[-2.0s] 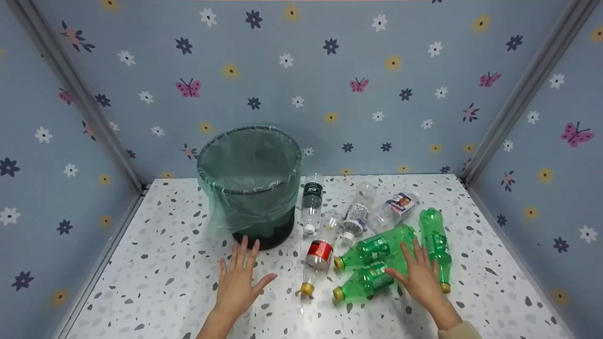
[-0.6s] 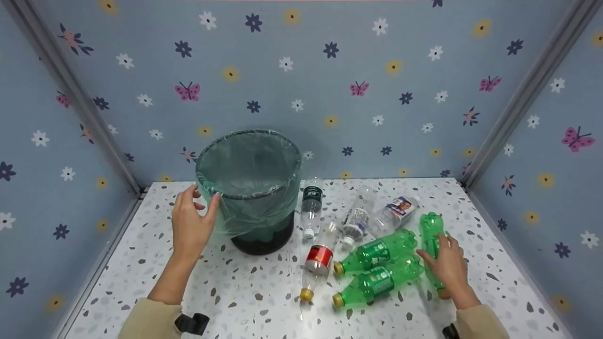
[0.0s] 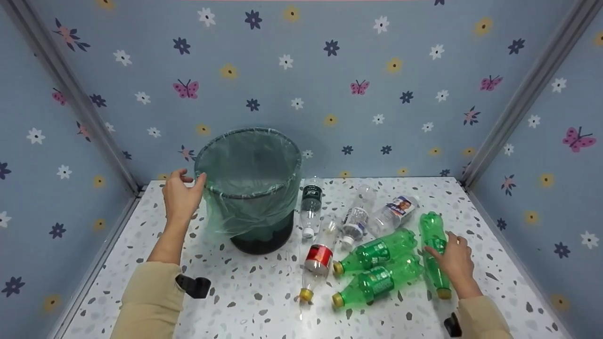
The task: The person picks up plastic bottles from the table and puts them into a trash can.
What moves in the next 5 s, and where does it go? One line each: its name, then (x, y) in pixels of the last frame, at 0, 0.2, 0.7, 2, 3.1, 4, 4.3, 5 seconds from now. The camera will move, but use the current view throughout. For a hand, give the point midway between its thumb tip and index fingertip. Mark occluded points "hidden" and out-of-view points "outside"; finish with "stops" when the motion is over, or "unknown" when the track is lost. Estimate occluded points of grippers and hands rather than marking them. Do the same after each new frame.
green plastic bottle with yellow cap: (435, 251) (435, 251) (435, 251) (436, 251) (406, 216) (361, 173) (342, 164) (301, 150)
right hand: (428, 235) (430, 236) (433, 242) (434, 247) (405, 216) (363, 176) (344, 164) (304, 148)

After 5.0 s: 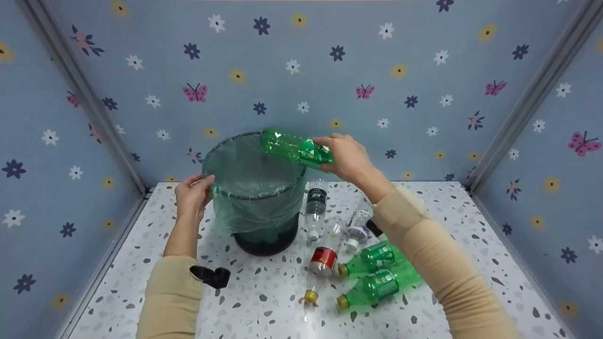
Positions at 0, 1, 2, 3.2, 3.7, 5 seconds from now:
green plastic bottle with yellow cap: (307, 153) (265, 170) (244, 192) stops
right hand: (310, 150) (262, 164) (276, 170) (331, 239) (342, 266) (367, 281)

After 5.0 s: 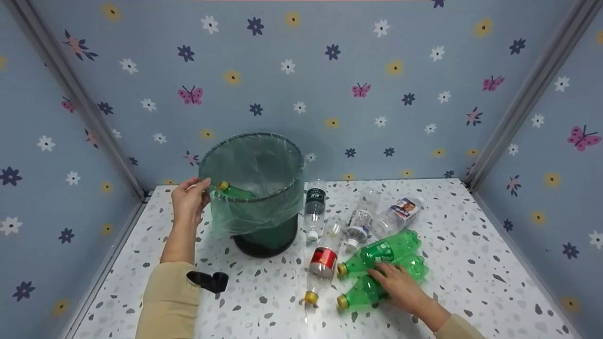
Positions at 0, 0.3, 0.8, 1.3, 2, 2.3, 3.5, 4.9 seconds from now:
green plastic bottle with yellow cap: (383, 284) (383, 284) (380, 284) (373, 268) (359, 230) (353, 211) (301, 156) (280, 183)
right hand: (367, 280) (367, 281) (366, 280) (359, 267) (345, 228) (338, 211) (287, 153) (267, 160)

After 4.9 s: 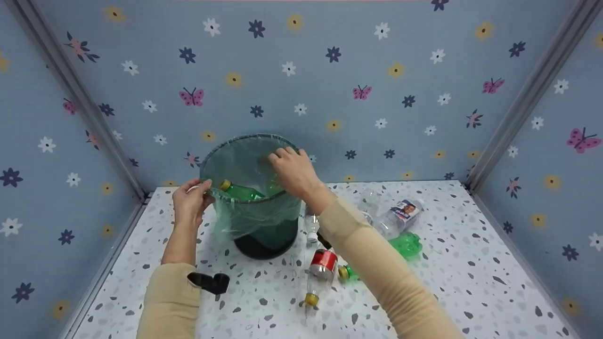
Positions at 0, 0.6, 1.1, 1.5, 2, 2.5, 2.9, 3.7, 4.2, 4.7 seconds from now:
green plastic bottle with yellow cap: (398, 250) (398, 250) (398, 250) (398, 250) (398, 250) (398, 250) (382, 255) (382, 256) (382, 258) (379, 261)
right hand: (268, 162) (287, 171) (315, 192) (335, 210) (355, 227) (366, 245) (369, 251) (375, 249) (374, 253) (374, 254)

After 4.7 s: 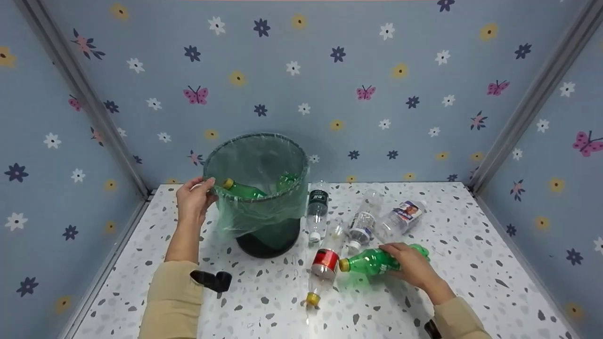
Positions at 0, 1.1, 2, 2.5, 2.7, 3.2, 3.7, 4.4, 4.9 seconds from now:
green plastic bottle with yellow cap: (383, 260) (368, 227) (332, 168) (307, 150) (299, 148) (287, 149) (285, 155) (273, 170) (273, 170)
right hand: (376, 255) (360, 224) (322, 164) (298, 146) (289, 143) (278, 143) (272, 144) (291, 145) (315, 169)

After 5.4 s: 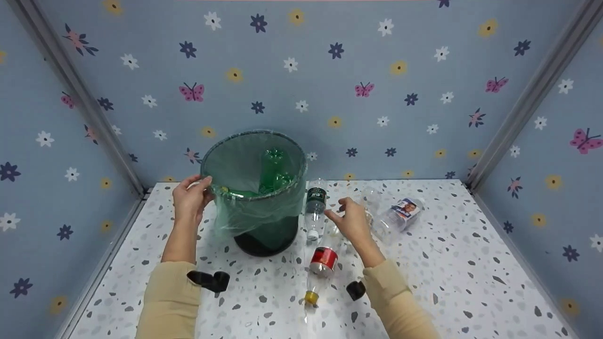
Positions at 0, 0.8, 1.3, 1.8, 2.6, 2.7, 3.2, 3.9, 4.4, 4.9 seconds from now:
clear bottle with red label: (324, 259) (324, 259) (323, 260) (325, 260) (330, 252) (332, 248) (339, 228) (340, 191) (323, 166) (294, 150)
right hand: (325, 202) (321, 241) (319, 251) (323, 249) (328, 238) (329, 235) (334, 213) (332, 177) (314, 154) (285, 142)

